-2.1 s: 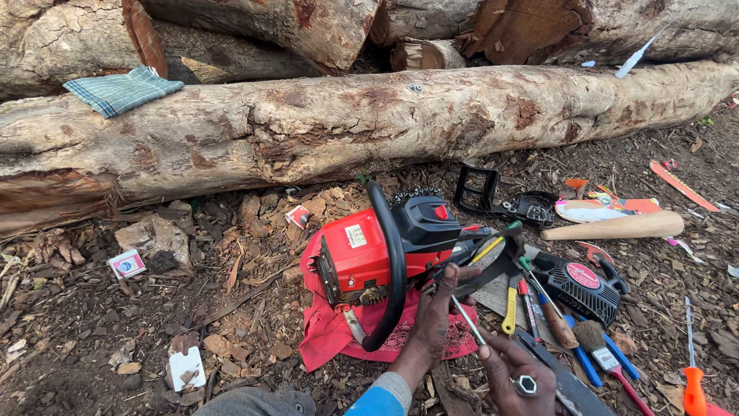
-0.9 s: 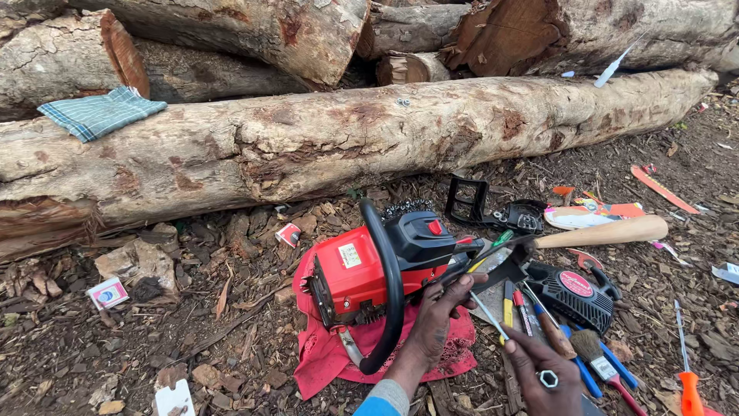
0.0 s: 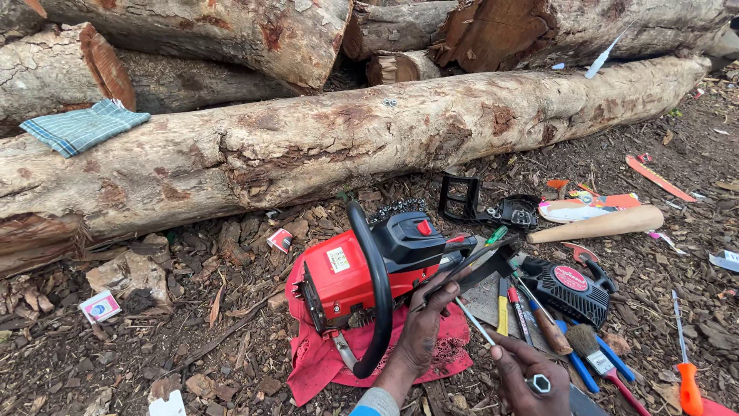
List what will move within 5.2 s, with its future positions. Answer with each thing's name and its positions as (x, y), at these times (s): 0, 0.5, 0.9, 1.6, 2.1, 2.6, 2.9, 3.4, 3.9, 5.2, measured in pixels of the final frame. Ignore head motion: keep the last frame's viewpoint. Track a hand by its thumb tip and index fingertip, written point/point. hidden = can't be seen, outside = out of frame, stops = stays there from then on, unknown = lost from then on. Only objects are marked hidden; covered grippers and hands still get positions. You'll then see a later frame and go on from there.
black ring-shaped plastic chainsaw cover: (468, 270) (460, 268) (473, 278) (495, 294) (508, 341) (444, 329) (428, 326) (447, 321) (461, 312) (471, 341)
metal T-shaped socket wrench: (506, 355) (493, 359) (491, 361) (554, 321) (517, 319) (481, 318) (476, 355) stops
paintbrush with red handle: (604, 366) (604, 366) (604, 366) (604, 366) (604, 366) (604, 366) (604, 366) (608, 382) (631, 353) (575, 314)
left hand: (454, 287)/(470, 273) (439, 281)/(464, 267) (461, 293)/(469, 277) (502, 343)/(484, 281) (453, 393)/(486, 312) (445, 318)/(429, 297) (439, 320)/(427, 310) (428, 284)/(440, 293) (422, 287)/(444, 294) (421, 291)/(448, 297)
right hand: (493, 350)/(489, 336) (479, 359)/(475, 341) (478, 357)/(478, 338) (529, 321)/(517, 330) (483, 336)/(483, 321) (456, 365)/(443, 315) (553, 351)/(554, 340) (580, 383)/(607, 362) (617, 348)/(613, 345) (495, 318)/(485, 302)

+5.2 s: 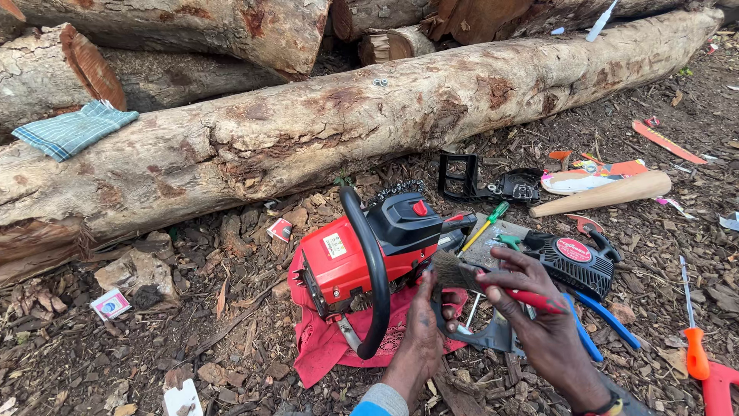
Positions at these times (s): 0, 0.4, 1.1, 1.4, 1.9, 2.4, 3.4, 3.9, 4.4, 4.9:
black ring-shaped plastic chainsaw cover: (476, 318) (478, 292) (482, 294) (475, 277) (495, 277) (475, 283) (489, 296) (496, 265) (483, 267) (471, 272)
paintbrush with red handle: (494, 284) (500, 321) hidden hidden hidden hidden hidden hidden hidden (606, 301)
left hand: (423, 272)/(451, 276) (404, 262)/(453, 275) (411, 259)/(466, 268) (394, 254)/(454, 265) (433, 262)/(454, 268) (431, 268)/(456, 270) (439, 263)/(456, 265) (437, 259)/(455, 249) (443, 259)/(457, 245) (433, 251)/(445, 237)
right hand: (496, 294)/(486, 278) (494, 318)/(484, 309) (533, 296)/(528, 286) (485, 331)/(478, 319) (504, 301)/(501, 286) (493, 307)/(488, 297) (515, 300)/(513, 288) (522, 286)/(512, 289) (485, 314)/(484, 310) (628, 261)/(611, 267)

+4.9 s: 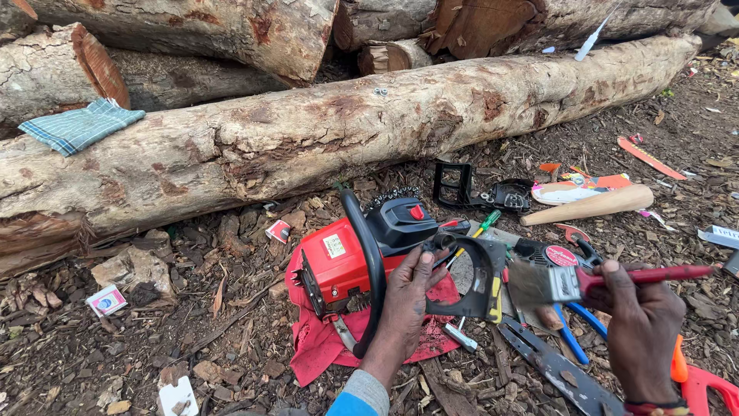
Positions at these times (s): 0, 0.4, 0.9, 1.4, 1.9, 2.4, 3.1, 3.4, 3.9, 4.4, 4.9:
black ring-shaped plastic chainsaw cover: (464, 275) (455, 278) (440, 289) (455, 304) (447, 269) (439, 276) (441, 268) (448, 287) (464, 294) (470, 270) (441, 284)
paintbrush with red handle: (589, 281) (503, 347) (509, 365) (497, 287) (488, 318) (493, 320) (488, 329) (585, 277) (530, 310) (531, 310) (592, 288)
left hand: (428, 254)/(440, 241) (427, 254)/(430, 237) (433, 292)/(428, 254) (444, 278)/(444, 255) (422, 263)/(423, 239) (416, 258)/(421, 236) (417, 256)/(422, 234) (424, 267)/(431, 249) (433, 273)/(441, 257) (386, 251)/(438, 253) (446, 280)/(456, 266)
right hand: (612, 267)/(597, 273) (490, 305)/(488, 325) (497, 319)/(488, 337) (492, 296)/(500, 287) (475, 317)/(483, 310) (483, 324)/(490, 322) (478, 334)/(481, 319) (572, 277)/(572, 271) (542, 295)/(526, 299) (520, 315)/(520, 299) (598, 285)/(591, 279)

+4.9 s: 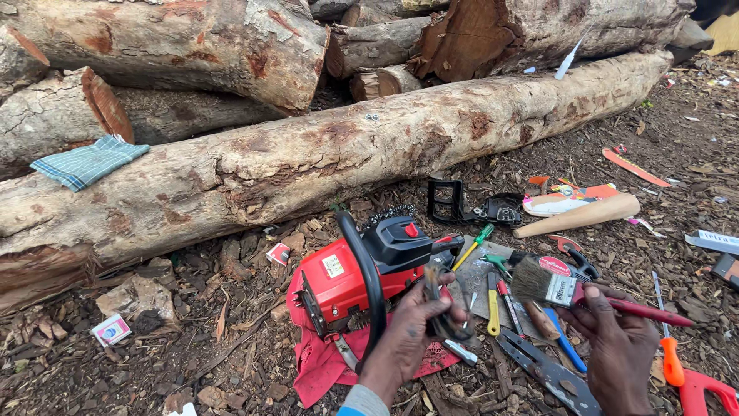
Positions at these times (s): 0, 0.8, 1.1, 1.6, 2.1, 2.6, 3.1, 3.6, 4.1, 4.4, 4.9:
black ring-shaped plastic chainsaw cover: (439, 298) (450, 303) (443, 297) (453, 313) (451, 329) (448, 322) (457, 313) (440, 314) (451, 334) (449, 336) (466, 350)
paintbrush with red handle: (584, 295) (537, 279) (489, 332) (544, 291) (508, 302) (520, 297) (550, 286) (507, 322) (492, 311) (489, 327) (501, 310)
left hand: (443, 293)/(452, 279) (431, 289)/(455, 318) (416, 287)/(451, 287) (437, 295)/(459, 327) (437, 291)/(464, 333) (441, 296)/(463, 331) (424, 286)/(465, 302) (415, 279)/(458, 287) (427, 285)/(460, 294) (414, 279)/(475, 304) (431, 286)/(493, 305)
right hand: (590, 291)/(583, 286) (540, 276)/(525, 281) (497, 315)/(485, 320) (547, 285)/(533, 289) (521, 293)/(509, 294) (523, 291)/(520, 292) (547, 283)/(541, 284) (502, 318)/(500, 317) (491, 307)/(489, 299) (494, 322)/(495, 316) (503, 312)/(502, 303)

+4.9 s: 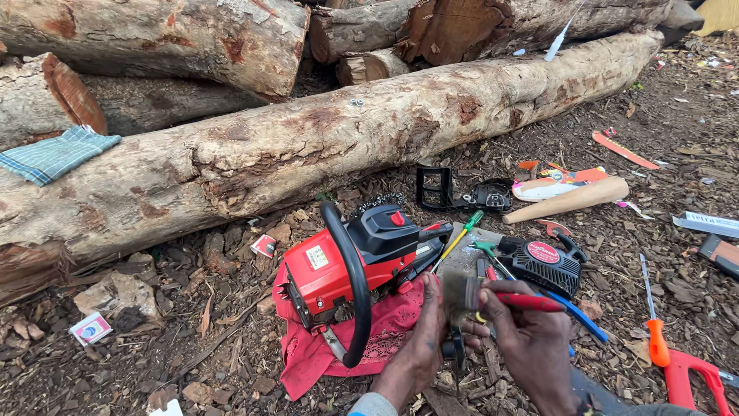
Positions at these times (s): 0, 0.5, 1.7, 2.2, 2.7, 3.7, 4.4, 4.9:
black ring-shaped plastic chainsaw cover: (455, 337) (455, 328) (440, 298) (430, 283) (432, 286) (454, 357) (446, 320) (455, 337)
paintbrush with red handle: (490, 297) (524, 288) (475, 335) (497, 337) (516, 323) (512, 345) (522, 331) (474, 315)
left hand: (419, 275)/(483, 292) (415, 272)/(479, 297) (401, 262)/(455, 266) (382, 259)/(430, 262) (366, 253)/(423, 255) (440, 290)/(450, 317) (411, 284)/(429, 287) (414, 271)/(452, 280)
right hand: (492, 299)/(491, 290) (514, 292)/(513, 284) (467, 333)/(473, 325) (496, 345)/(494, 336) (502, 325)/(498, 319) (492, 359)/(505, 370) (541, 310)/(518, 298) (466, 317)/(469, 308)

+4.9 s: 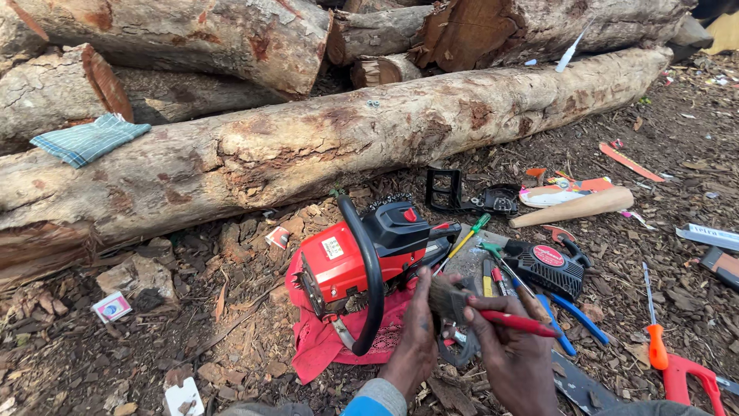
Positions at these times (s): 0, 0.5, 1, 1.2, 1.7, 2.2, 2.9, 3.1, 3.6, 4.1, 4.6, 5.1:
black ring-shaped plastic chainsaw cover: (460, 333) (474, 334) (472, 299) (467, 297) (473, 280) (471, 299) (468, 314) (459, 314) (461, 311) (454, 303) (463, 322) (455, 335)
paintbrush with red handle: (479, 311) (520, 304) (489, 317) (515, 308) (524, 288) (491, 287) (496, 281) (509, 310) (548, 273) (575, 287) (518, 303) (513, 289)
left hand: (422, 267)/(459, 278) (435, 275)/(454, 278) (424, 270)/(450, 266) (422, 269)/(443, 264) (419, 261)/(442, 247) (420, 270)/(448, 262) (425, 270)/(452, 279) (424, 272)/(453, 280) (414, 271)/(439, 273) (406, 267)/(430, 268) (424, 282)/(444, 298) (419, 276)/(438, 295)
right hand: (472, 312)/(475, 304) (504, 309)/(505, 303) (488, 314)/(490, 312) (503, 306)/(506, 302) (504, 292)/(503, 289) (491, 284)/(491, 276) (494, 287)/(495, 280) (503, 299)/(502, 297) (546, 269)/(548, 263) (562, 282)/(565, 277) (509, 295)/(501, 303) (509, 286)/(508, 277)

